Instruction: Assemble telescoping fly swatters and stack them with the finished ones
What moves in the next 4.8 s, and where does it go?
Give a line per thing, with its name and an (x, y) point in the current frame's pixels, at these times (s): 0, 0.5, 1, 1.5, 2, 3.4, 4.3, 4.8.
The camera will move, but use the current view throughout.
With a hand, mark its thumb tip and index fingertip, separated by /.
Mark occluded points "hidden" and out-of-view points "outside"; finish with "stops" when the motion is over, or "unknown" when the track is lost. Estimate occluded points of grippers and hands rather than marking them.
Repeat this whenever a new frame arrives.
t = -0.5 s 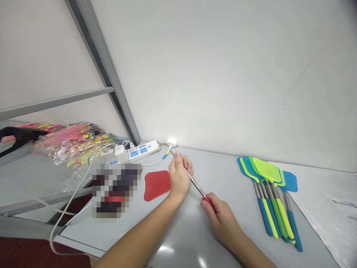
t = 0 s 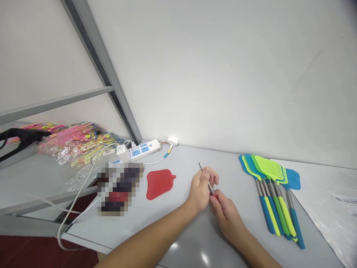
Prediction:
telescoping metal handle with red grip: (213, 194) (214, 192) (221, 195) (215, 209) (213, 204) (219, 219) (217, 220) (219, 215)
red mesh swatter head: (160, 183) (160, 183) (160, 183) (160, 183) (160, 183) (179, 196) (175, 201) (175, 199)
left hand: (208, 168)/(211, 185) (212, 170)/(216, 193) (199, 170)/(200, 167) (198, 185)/(202, 189) (191, 180)/(199, 184) (189, 211)/(189, 196) (186, 211)/(188, 195) (167, 194)/(162, 182)
right hand: (210, 197)/(213, 208) (214, 192)/(218, 209) (218, 191)/(212, 195) (209, 203)/(205, 207) (208, 200)/(206, 206) (219, 222)/(212, 213) (218, 222)/(210, 218) (221, 218)/(213, 212)

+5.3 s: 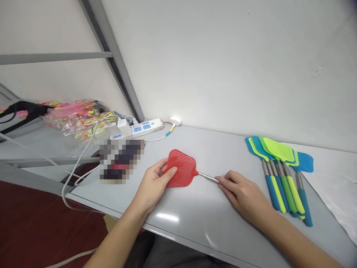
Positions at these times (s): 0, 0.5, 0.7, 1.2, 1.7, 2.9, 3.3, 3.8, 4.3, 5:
telescoping metal handle with red grip: (224, 183) (223, 188) (224, 188) (225, 187) (226, 194) (243, 233) (250, 224) (234, 199) (227, 204) (250, 206)
red mesh swatter head: (180, 168) (175, 174) (171, 172) (174, 174) (177, 180) (205, 161) (212, 153) (167, 130) (133, 141) (112, 126)
left hand: (178, 168)/(178, 158) (173, 171)/(176, 168) (169, 168)/(174, 163) (172, 172)/(176, 167) (179, 177)/(181, 172) (213, 174)/(221, 177) (224, 168)/(231, 178) (183, 142)/(188, 145) (185, 170)/(196, 181) (157, 142)/(167, 152)
right hand: (223, 186)/(216, 181) (222, 191)/(212, 183) (223, 190)/(213, 184) (227, 191)/(217, 184) (229, 197)/(218, 192) (221, 194)/(216, 206) (226, 181)/(226, 197) (226, 194)/(236, 213) (223, 203)/(242, 222) (297, 244)/(310, 257)

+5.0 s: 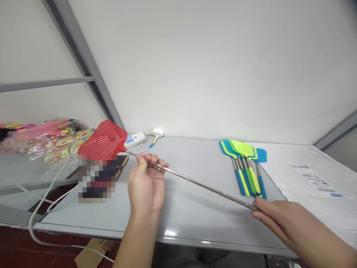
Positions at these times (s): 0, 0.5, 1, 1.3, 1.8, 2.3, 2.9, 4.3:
telescoping metal handle with red grip: (215, 191) (240, 185) (222, 184) (238, 184) (197, 171) (192, 173) (192, 174) (201, 185)
red mesh swatter head: (104, 142) (118, 137) (82, 133) (99, 136) (93, 122) (114, 115) (103, 119) (88, 131)
left hand: (141, 152)/(149, 159) (152, 149)/(164, 151) (175, 165)/(187, 170) (188, 163)/(198, 166) (154, 150)/(162, 153) (165, 152)/(174, 156) (183, 161)/(189, 168) (178, 167)/(189, 172)
right hand: (251, 214)/(261, 222) (287, 209)/(287, 208) (280, 210)/(282, 212) (301, 211)/(298, 205) (289, 199)/(288, 190) (266, 211)/(268, 216) (267, 210)/(265, 209) (242, 212)/(242, 217)

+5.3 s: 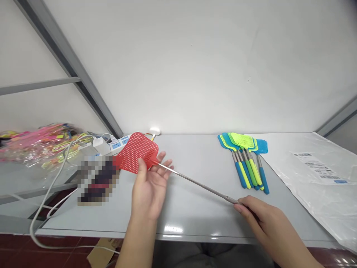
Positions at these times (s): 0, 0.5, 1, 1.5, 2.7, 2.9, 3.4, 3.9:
telescoping metal handle with red grip: (220, 195) (219, 198) (219, 215) (226, 188) (244, 170) (207, 166) (164, 154) (164, 149)
red mesh swatter head: (136, 153) (137, 160) (181, 157) (190, 142) (242, 137) (230, 140) (195, 146) (194, 142)
bunch of blue and green fly swatters: (245, 157) (245, 157) (245, 157) (245, 157) (231, 151) (214, 152) (179, 147) (178, 145)
left hand: (143, 158)/(158, 155) (155, 163)/(161, 158) (188, 165)/(199, 164) (205, 151)/(214, 150) (242, 150)/(235, 145) (225, 155)/(221, 150) (180, 153)/(183, 147) (181, 148)/(182, 141)
right hand: (238, 208)/(238, 213) (230, 207)/(235, 217) (215, 202)/(221, 230) (226, 188)/(221, 184) (243, 162)/(238, 168) (216, 165)/(212, 171) (182, 174)/(175, 173) (183, 174)/(175, 174)

